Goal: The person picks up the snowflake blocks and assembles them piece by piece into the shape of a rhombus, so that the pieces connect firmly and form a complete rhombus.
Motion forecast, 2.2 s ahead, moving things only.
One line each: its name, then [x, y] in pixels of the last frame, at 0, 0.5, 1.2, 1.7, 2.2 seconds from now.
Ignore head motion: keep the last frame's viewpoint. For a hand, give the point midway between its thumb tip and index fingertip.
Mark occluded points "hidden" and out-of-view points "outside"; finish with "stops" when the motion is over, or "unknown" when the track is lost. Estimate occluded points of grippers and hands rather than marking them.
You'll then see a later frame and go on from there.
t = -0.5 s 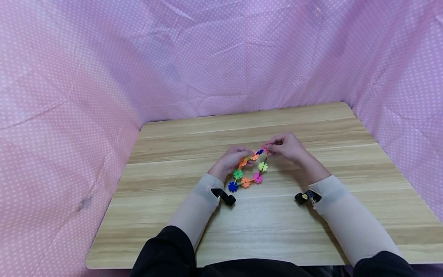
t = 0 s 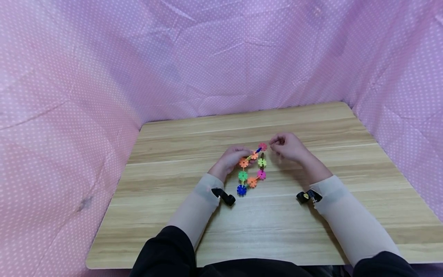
pinkish-red snowflake block: [262, 146] [262, 145] [258, 154] [254, 154] [254, 156]
right hand: [268, 146] [263, 160] [260, 161] [258, 164] [256, 164]

